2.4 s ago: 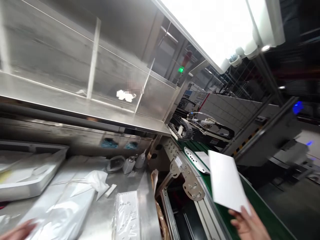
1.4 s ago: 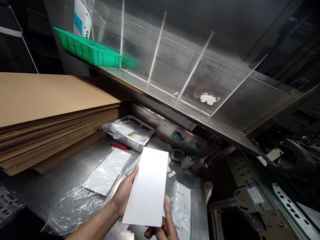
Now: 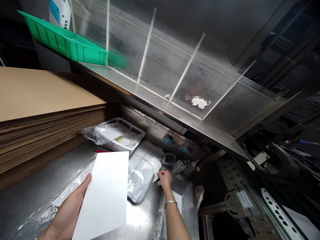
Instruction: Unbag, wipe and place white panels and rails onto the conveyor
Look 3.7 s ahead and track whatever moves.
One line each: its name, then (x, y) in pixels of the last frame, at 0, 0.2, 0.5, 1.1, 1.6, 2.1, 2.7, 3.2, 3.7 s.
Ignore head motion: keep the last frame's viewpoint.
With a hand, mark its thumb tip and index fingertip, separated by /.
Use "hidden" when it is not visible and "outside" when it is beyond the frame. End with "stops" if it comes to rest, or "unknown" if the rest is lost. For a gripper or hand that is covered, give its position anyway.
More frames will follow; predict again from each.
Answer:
white plastic panel: hidden hidden hidden (138, 184) (130, 188) (126, 193) (126, 196) (123, 196) (116, 198)
white wiping cloth: (155, 167) (166, 167) (186, 171) hidden hidden hidden hidden hidden (137, 187)
right hand: (160, 169)/(161, 172) (176, 169)/(174, 170) (189, 161)/(188, 163) (187, 165)/(183, 161) (142, 194)/(133, 180) (138, 201)/(130, 186) (151, 191)/(142, 176) (144, 188)/(135, 174) (150, 195)/(141, 183)

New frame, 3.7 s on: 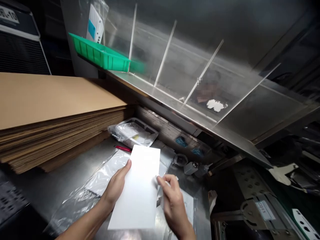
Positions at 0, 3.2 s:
white plastic panel: (138, 187) (125, 206)
white wiping cloth: (157, 181) (153, 216)
left hand: (132, 162)/(143, 167) (133, 182)/(142, 185)
right hand: (168, 188)/(160, 177) (161, 213)/(158, 201)

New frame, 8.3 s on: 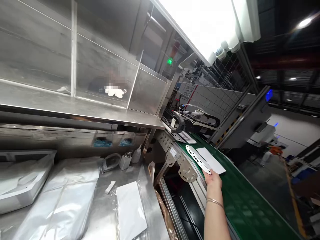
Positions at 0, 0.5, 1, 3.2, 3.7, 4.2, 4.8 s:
white plastic panel: (198, 159) outside outside outside outside outside outside
right hand: (212, 168)/(210, 165) (113, 188)/(105, 190) (83, 218)/(76, 220) unknown

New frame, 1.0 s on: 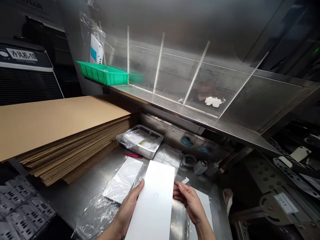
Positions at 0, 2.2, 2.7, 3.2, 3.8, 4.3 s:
white plastic panel: (154, 201) (169, 199) (165, 211) (165, 225) (162, 200) (166, 201)
left hand: (146, 180)/(158, 184) outside/(169, 193) (163, 220)/(166, 206) (166, 227)/(170, 237) (154, 185)/(155, 193) (151, 192)/(155, 197)

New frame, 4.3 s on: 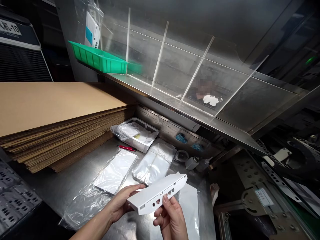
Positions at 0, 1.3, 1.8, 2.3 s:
clear plastic bag: hidden hidden (152, 164) (158, 173)
left hand: (143, 183)/(146, 188) (145, 190)/(147, 182) unknown
right hand: (165, 195)/(160, 194) (157, 200)/(150, 200) (153, 185)/(149, 184) (153, 173)/(157, 178)

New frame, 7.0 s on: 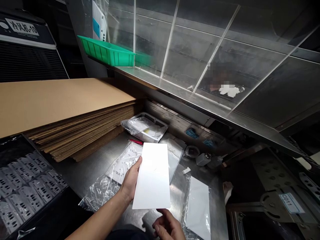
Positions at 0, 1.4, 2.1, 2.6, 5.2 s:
white plastic panel: (153, 176) (155, 182) (154, 183) (153, 184) (166, 187)
left hand: (144, 158)/(156, 164) (147, 161)/(162, 165) (147, 161)/(160, 168) (147, 162)/(159, 168) (160, 166)/(166, 176)
right hand: (157, 224)/(156, 211) (175, 192)/(171, 197) (174, 194)/(170, 199) (173, 194)/(170, 200) (182, 189)/(175, 187)

